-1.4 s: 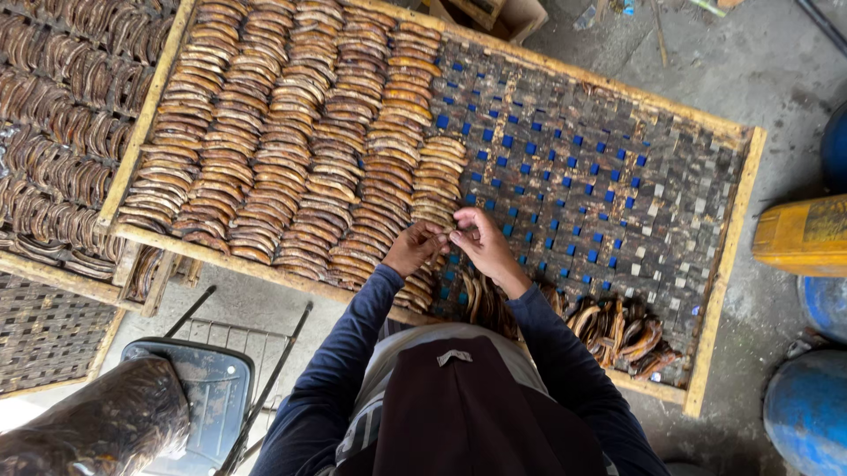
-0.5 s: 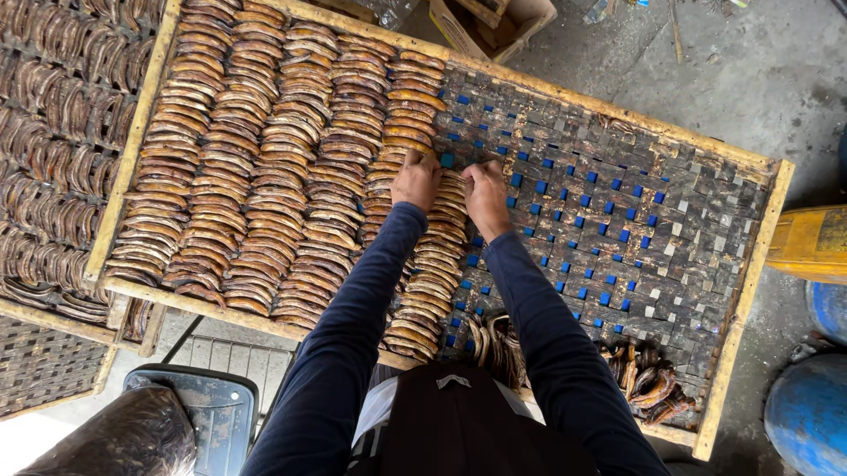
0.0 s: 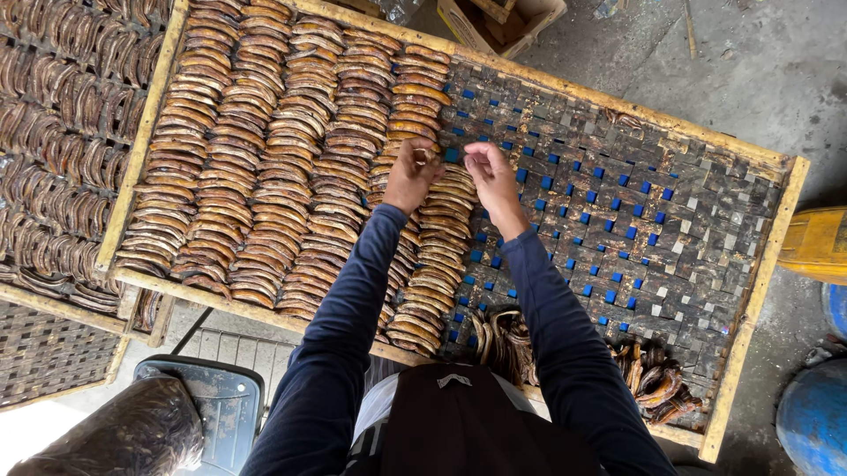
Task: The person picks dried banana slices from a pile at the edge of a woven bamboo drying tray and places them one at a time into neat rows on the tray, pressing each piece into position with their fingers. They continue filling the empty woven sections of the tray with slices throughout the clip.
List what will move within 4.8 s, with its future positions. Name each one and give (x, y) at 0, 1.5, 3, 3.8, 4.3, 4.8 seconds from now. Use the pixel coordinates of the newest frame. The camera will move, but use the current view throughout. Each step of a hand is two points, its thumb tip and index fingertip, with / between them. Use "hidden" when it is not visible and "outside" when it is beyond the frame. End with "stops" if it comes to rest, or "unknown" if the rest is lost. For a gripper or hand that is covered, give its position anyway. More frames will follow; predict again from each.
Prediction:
bunch of dried banana slices: hidden hidden (486, 269) (458, 272) (428, 257) (459, 254)
left hand: (435, 161)/(430, 146) (428, 163)/(430, 155) (478, 264)/(495, 263) (463, 275)/(468, 272) (442, 269)/(433, 258) (462, 265)/(464, 259)
right hand: (466, 161)/(466, 151) (508, 191)/(510, 188) (484, 261)/(488, 244) (480, 265)/(479, 256) (490, 264)/(496, 255) (499, 257)/(498, 259)

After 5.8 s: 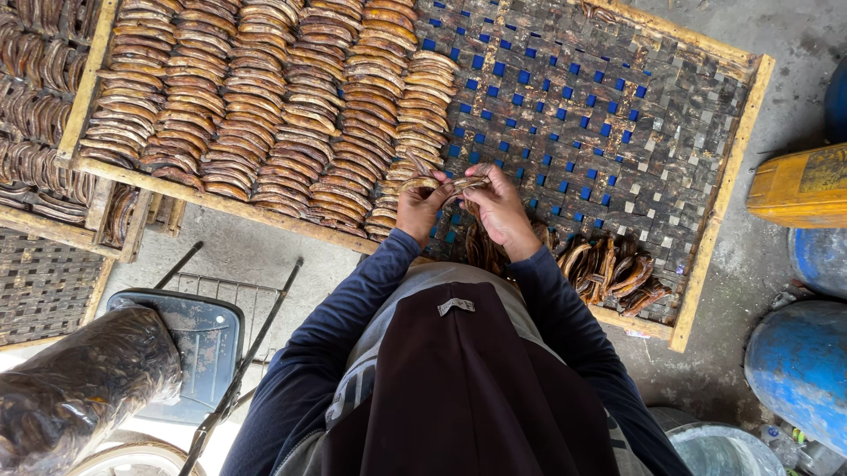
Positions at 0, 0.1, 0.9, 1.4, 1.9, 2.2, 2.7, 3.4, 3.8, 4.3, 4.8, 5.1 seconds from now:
bunch of dried banana slices: (434, 182) (434, 182) (457, 202) (463, 192) (444, 176) (445, 206) (376, 239) outside outside (10, 451) hidden hidden
left hand: (447, 186)/(445, 179) (446, 187)/(446, 178) (456, 207)/(455, 193) (451, 204)/(454, 189) (459, 195)/(456, 170) (452, 203)/(461, 199) (362, 232)/(380, 221) outside outside (59, 438)/(60, 452) (2, 338)/outside (64, 317)/(70, 292)
right hand: (467, 187)/(469, 174) (468, 188)/(470, 174) (452, 196)/(453, 186) (454, 189)/(453, 174) (463, 184)/(457, 155) (453, 189)/(466, 147) (477, 243)/(485, 237) (500, 211)/(515, 208) (528, 208)/(535, 202) (523, 209)/(538, 208) (563, 224)/(566, 217) (568, 226)/(571, 214)

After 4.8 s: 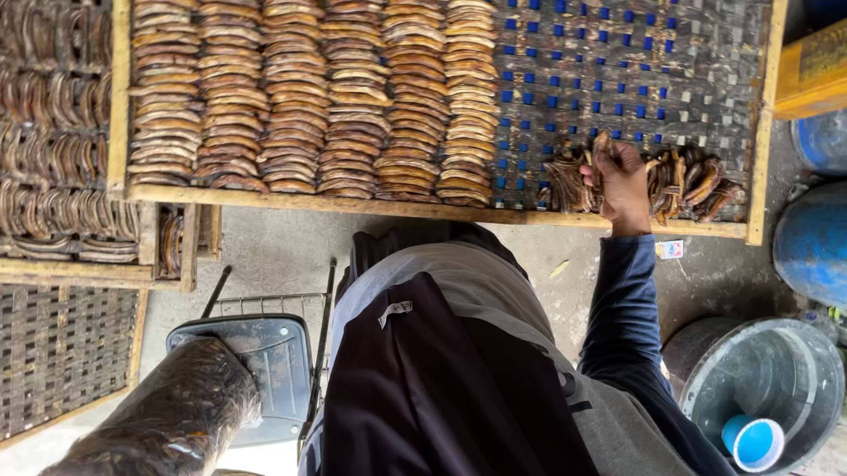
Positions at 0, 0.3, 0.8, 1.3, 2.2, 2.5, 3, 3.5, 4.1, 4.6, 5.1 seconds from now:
bunch of dried banana slices: (602, 153) (608, 158) (497, 150) (486, 153) (445, 137) (438, 126) (407, 147) (413, 157) (470, 139) (451, 144) (456, 149)
left hand: (76, 399)/(73, 420) (143, 360)/(142, 333) (493, 155)/(494, 147) (468, 147)/(473, 147) (424, 123)/(443, 126) (413, 107)/(436, 98) (396, 132)/(407, 128) (415, 150)/(420, 144) (487, 142)/(482, 134) (460, 138)/(457, 132) (465, 139)/(462, 132)
right hand: (600, 157)/(601, 150) (610, 156)/(610, 144) (508, 151)/(507, 139) (504, 141)/(503, 133) (470, 131)/(470, 119) (455, 121)/(455, 110) (439, 170)/(446, 150) (551, 186)/(555, 183) (510, 147)/(505, 138) (521, 114)/(508, 112) (481, 138)/(484, 133)

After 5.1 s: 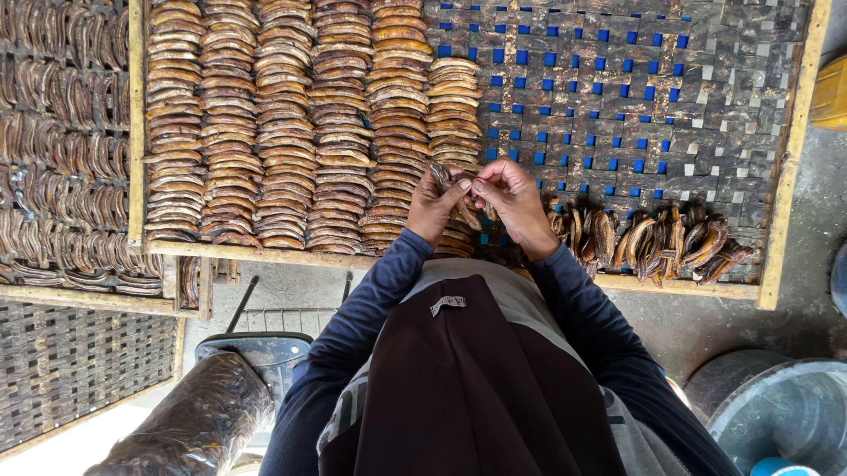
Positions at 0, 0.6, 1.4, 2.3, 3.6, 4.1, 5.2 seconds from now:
bunch of dried banana slices: (453, 190) (442, 185) (436, 185) (434, 182) (457, 196) stops
left hand: (461, 181)/(459, 173) (451, 178)/(448, 171) (446, 175)/(444, 162) (413, 169)/(428, 158) (474, 200)/(467, 184) (458, 192)/(460, 177) (475, 202)/(468, 181)
right hand: (475, 182)/(478, 178) (485, 179)/(478, 166) (483, 181)/(479, 173) (458, 190)/(460, 168) (487, 208)/(492, 192) (537, 242)/(546, 227) (525, 192)/(521, 181)

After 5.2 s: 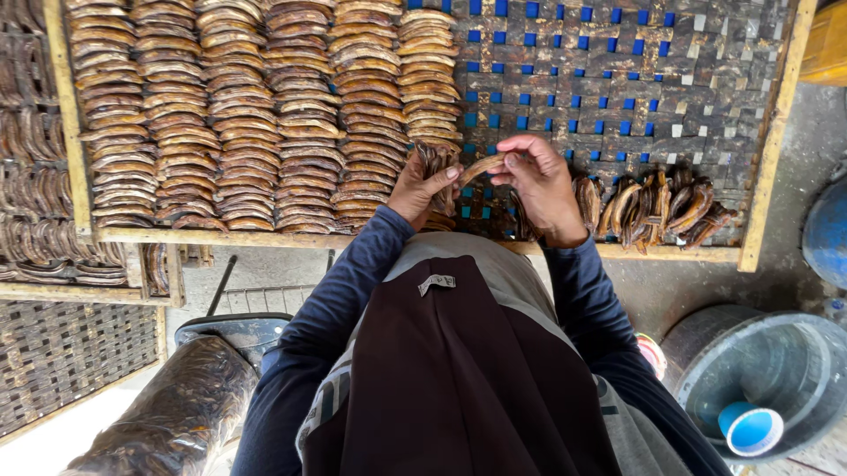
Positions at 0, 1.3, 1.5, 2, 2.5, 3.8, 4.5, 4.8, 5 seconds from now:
bunch of dried banana slices: (435, 172) (436, 165) (435, 162) (413, 164) (402, 166) (395, 160) (397, 153) stops
dried banana slice: (480, 167) (467, 168) (464, 168) (458, 29) (437, 12) hidden hidden hidden hidden
left hand: (455, 171)/(447, 149) (456, 183)/(445, 144) (450, 174)/(440, 144) (420, 156)/(416, 147) (405, 158)/(397, 151) (370, 152)/(394, 137) (405, 150)/(397, 142) (415, 153)/(397, 136) (415, 151)/(399, 136)
right hand: (507, 159)/(503, 147) (481, 161)/(482, 151) (479, 159)/(477, 151) (474, 23)/(481, 9) outside outside (423, 125)/(417, 109) (425, 143)/(419, 132) (425, 136)/(419, 126)

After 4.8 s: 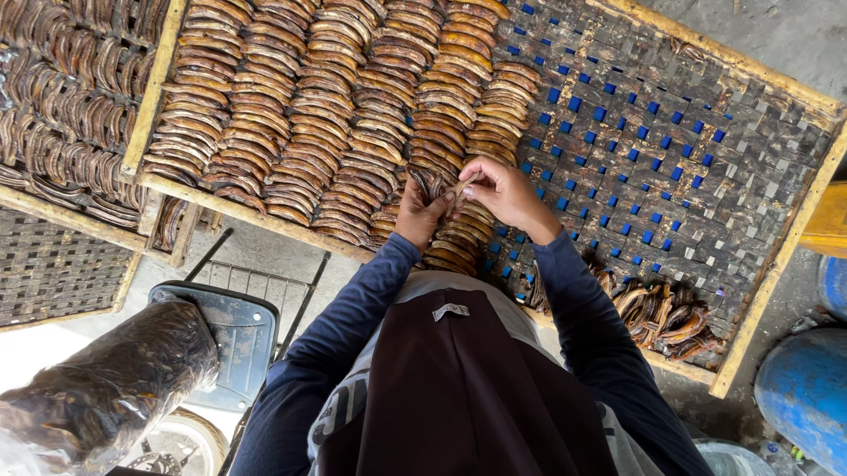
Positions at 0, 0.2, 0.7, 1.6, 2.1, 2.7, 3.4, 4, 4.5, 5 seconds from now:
bunch of dried banana slices: (430, 188) (432, 188) (433, 191) (426, 193) (407, 196) (410, 196) (434, 194) (427, 179) (424, 185) (412, 189)
dried banana slice: (462, 188) (457, 190) (460, 180) (490, 150) (515, 58) (515, 58) (519, 49) (519, 49) (519, 49) hidden
dried banana slice: hidden hidden hidden hidden hidden hidden hidden (486, 153) (505, 118) (514, 51)
left hand: (450, 195)/(439, 175) (451, 193)/(440, 175) (455, 193)/(441, 177) (439, 193)/(431, 180) (419, 197)/(413, 189) (418, 194)/(416, 187) (428, 181)/(438, 169) (449, 189)/(443, 171) (435, 185)/(436, 175) (429, 194)/(425, 186)
right hand: (464, 190)/(463, 178) (466, 183)/(464, 173) (472, 173)/(468, 166) (510, 141)/(512, 135) (531, 52)/(536, 43) (533, 63)/(523, 52) (445, 178)/(436, 157) (481, 165)/(483, 156) (512, 129)/(512, 129) (521, 42)/(518, 36)

